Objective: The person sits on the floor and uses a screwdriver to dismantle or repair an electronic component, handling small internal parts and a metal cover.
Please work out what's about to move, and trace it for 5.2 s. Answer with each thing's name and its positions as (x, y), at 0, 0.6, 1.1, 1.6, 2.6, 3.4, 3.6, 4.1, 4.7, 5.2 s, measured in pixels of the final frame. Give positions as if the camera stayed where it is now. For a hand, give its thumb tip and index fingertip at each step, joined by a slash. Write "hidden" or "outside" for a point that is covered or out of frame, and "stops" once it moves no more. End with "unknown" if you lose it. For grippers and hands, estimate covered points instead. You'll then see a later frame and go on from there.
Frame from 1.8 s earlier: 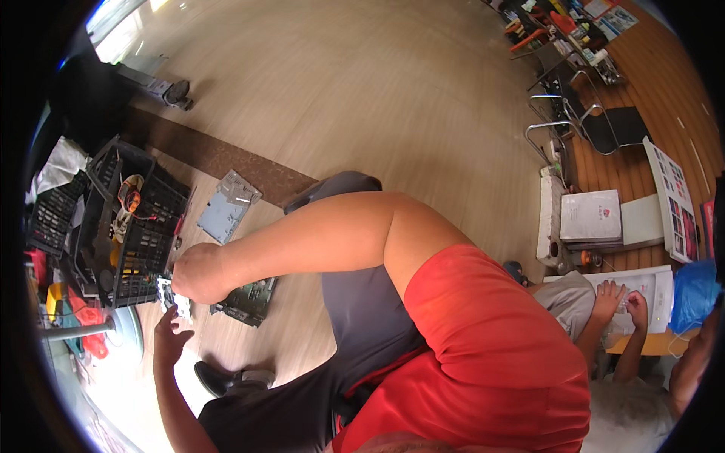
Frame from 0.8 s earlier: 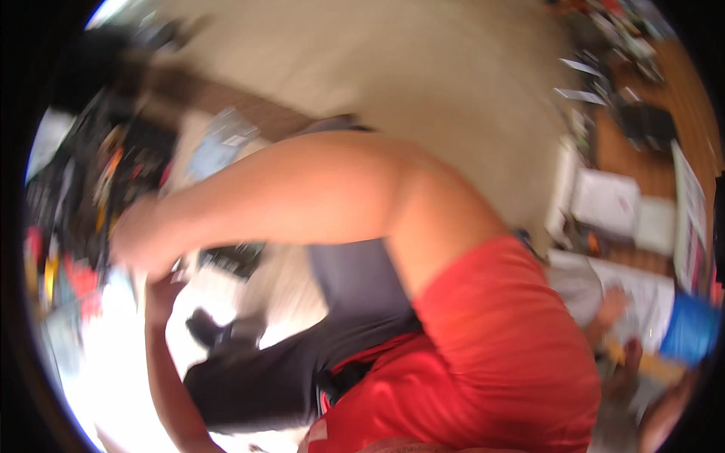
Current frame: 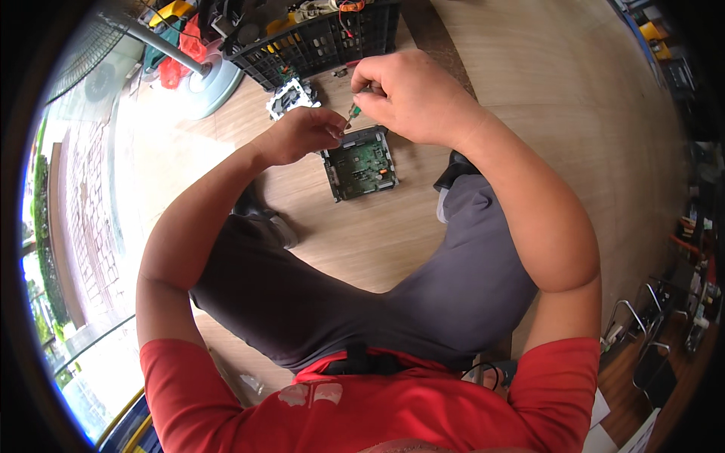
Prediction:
small green-handled screwdriver: (355, 110) (334, 97) (369, 68) (350, 54) (362, 59) hidden hidden hidden hidden (385, 118)
left hand: (335, 143)/(344, 128) (325, 135)/(327, 136) (349, 97)/(347, 106) (334, 56)/(343, 78) (326, 47)/(342, 79) (289, 124)/(277, 121) (291, 125)/(280, 120) (272, 130)/(266, 124) (261, 138)/(257, 125) (278, 128)/(263, 132)
right hand: (362, 94)/(363, 88) (341, 89)/(341, 73) (372, 61)/(364, 56) (329, 57)/(329, 47) (345, 60)/(347, 58) (396, 79)/(401, 76) (427, 85)/(431, 82) (427, 129)/(430, 126) (417, 102)/(421, 100) (381, 101)/(387, 96)

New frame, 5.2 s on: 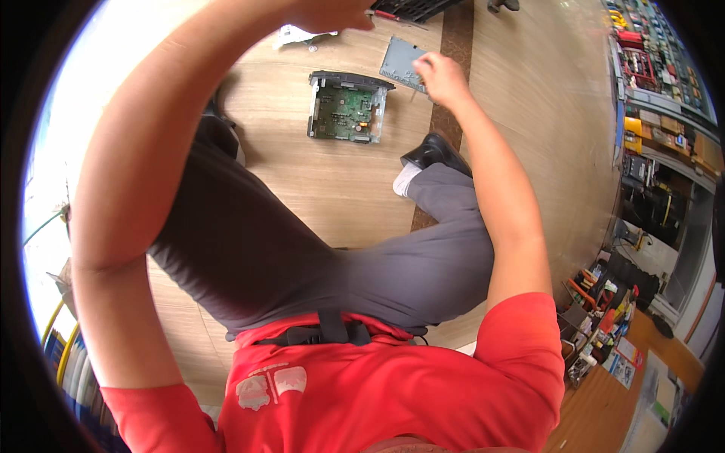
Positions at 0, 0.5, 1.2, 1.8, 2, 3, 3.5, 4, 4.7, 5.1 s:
small green-handled screwdriver: (417, 83) (360, 122) hidden hidden hidden hidden hidden hidden hidden hidden
left hand: (372, 32)/(343, 24) (368, 47)/(353, 37) (398, 31)/(383, 19) (406, 32)/(387, 18) (410, 33)/(390, 18) (409, 28)/(388, 16) (400, 27)/(383, 20) (397, 30)/(378, 19) (386, 30)/(368, 16) (390, 42)/(368, 27)
right hand: (425, 67)/(429, 66) (357, 127)/(355, 121) (339, 125)/(332, 124) (334, 126)/(329, 126) (334, 126)/(330, 126) (323, 124)/(329, 124) (317, 121)/(322, 121) (323, 121)/(321, 123) (324, 127)/(322, 129) (316, 128)/(318, 130)

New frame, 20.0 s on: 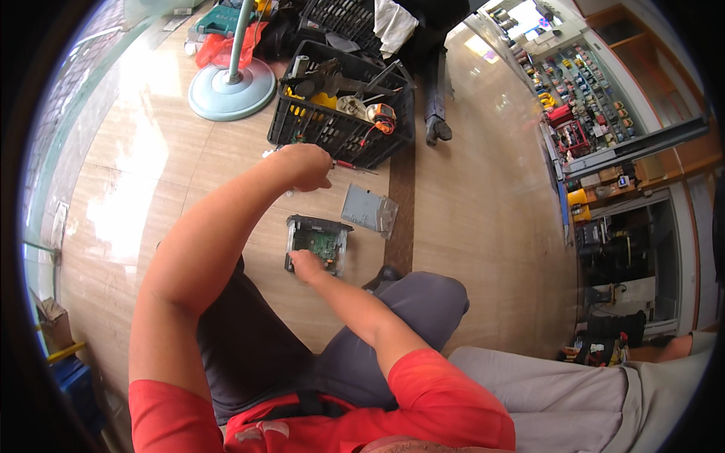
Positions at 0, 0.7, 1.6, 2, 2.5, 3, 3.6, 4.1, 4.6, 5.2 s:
small green-handled screwdriver: hidden hidden hidden hidden hidden hidden hidden (299, 253) (362, 232) (377, 216)
left hand: (323, 187)/(309, 179) (321, 184)/(310, 173) (316, 183)/(305, 176) (311, 178)/(307, 167) (303, 172)/(304, 162) (302, 171)/(302, 161) (304, 174)/(305, 164) (307, 179)/(305, 167) (319, 216)/(325, 201) (326, 231)/(332, 220)

